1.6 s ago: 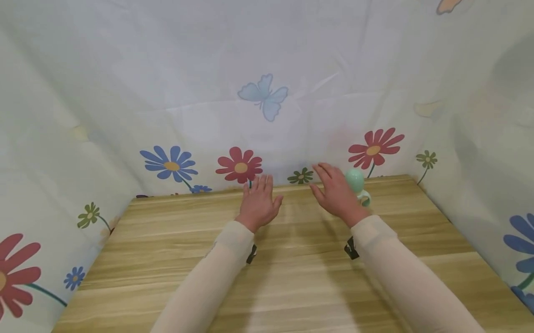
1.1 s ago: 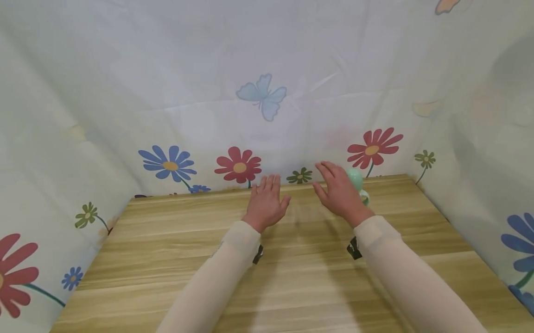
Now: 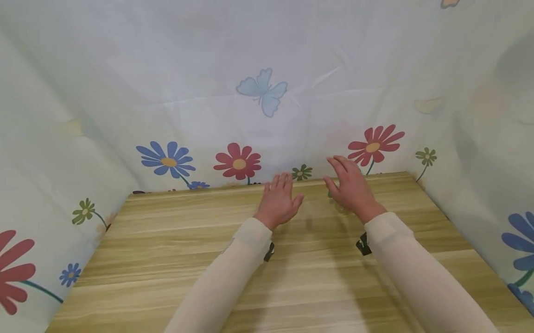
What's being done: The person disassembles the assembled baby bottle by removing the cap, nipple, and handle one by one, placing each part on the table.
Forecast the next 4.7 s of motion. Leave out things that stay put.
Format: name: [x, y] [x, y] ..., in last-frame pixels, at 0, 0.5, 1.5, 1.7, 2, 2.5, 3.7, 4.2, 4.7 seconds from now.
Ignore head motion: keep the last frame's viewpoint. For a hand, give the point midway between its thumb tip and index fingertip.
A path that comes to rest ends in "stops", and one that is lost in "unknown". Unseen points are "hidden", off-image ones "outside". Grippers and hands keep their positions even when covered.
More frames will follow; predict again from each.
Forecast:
baby bottle with yellow collar and green handles: [355, 200] [355, 200] [355, 200] [355, 200] [355, 200] [341, 195] [349, 187] [346, 190] [341, 193]
left hand: [291, 183] [298, 184] [307, 185] [310, 185] [316, 187] [320, 190] [328, 191] stops
right hand: [320, 169] [325, 167] [335, 165] [336, 166] [338, 166] [339, 168] [340, 171] [334, 175] [327, 178]

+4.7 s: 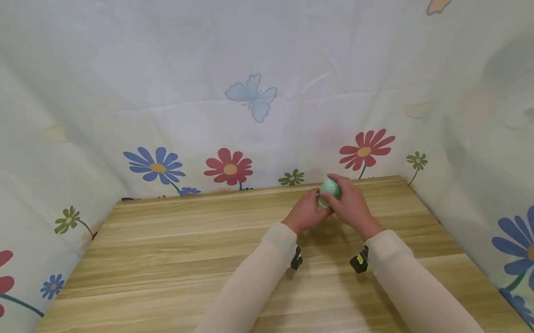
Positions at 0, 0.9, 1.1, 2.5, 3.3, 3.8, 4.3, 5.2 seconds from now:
mint green bottle cap: [330, 190] [317, 194] [312, 196] [275, 200] [257, 207] stops
baby bottle with yellow collar and green handles: [324, 203] [311, 208] [306, 210] [271, 217] [255, 224] stops
left hand: [322, 198] [314, 203] [311, 203] [278, 206] [261, 212] stops
right hand: [318, 183] [305, 188] [301, 189] [264, 195] [246, 202] stops

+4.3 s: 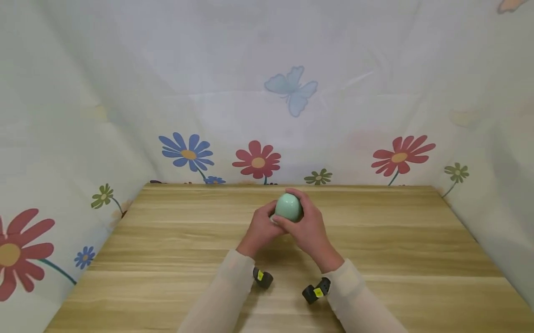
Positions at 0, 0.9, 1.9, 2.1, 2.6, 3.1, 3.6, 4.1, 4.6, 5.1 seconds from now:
baby bottle with yellow collar and green handles: [279, 223] [282, 221] [285, 225] [286, 226] [287, 230] [289, 236] [288, 239] [287, 233] [284, 227] [285, 227]
left hand: [287, 211] [290, 210] [293, 213] [292, 215] [292, 218] [291, 221] [290, 223] [289, 216] [288, 212] [289, 211]

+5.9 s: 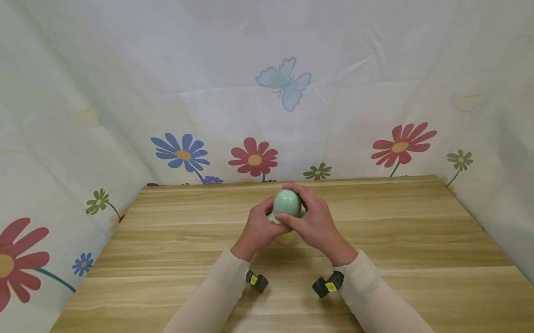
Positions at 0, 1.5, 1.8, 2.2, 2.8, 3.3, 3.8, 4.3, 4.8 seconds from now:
mint green bottle cap: [287, 203] [288, 205] [288, 205] [290, 204] [291, 203] [297, 197] [307, 189] [319, 186] [324, 187]
right hand: [273, 200] [276, 202] [277, 201] [279, 199] [281, 196] [290, 189] [303, 181] [315, 176] [317, 177]

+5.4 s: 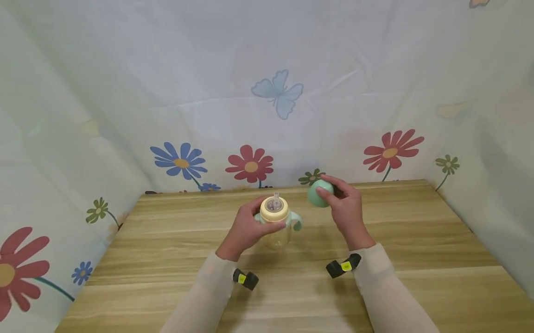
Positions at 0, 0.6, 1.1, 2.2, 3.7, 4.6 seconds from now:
mint green bottle cap: [320, 193] [321, 196] [323, 198] [326, 204] [329, 211] [328, 212]
right hand: [313, 182] [311, 185] [313, 187] [315, 194] [319, 200] [319, 201]

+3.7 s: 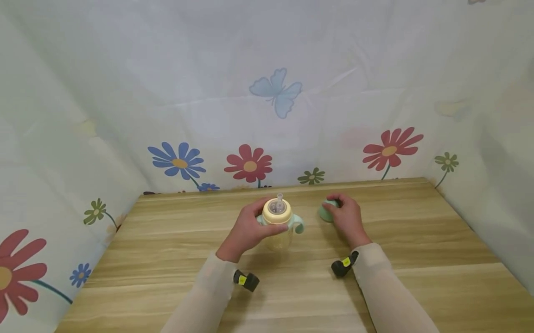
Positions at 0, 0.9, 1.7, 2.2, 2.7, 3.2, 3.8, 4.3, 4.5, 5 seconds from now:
right hand: [318, 199] [318, 200] [319, 199] [318, 195] [317, 189] [315, 183] [312, 183] [310, 182] [308, 183] [303, 186]

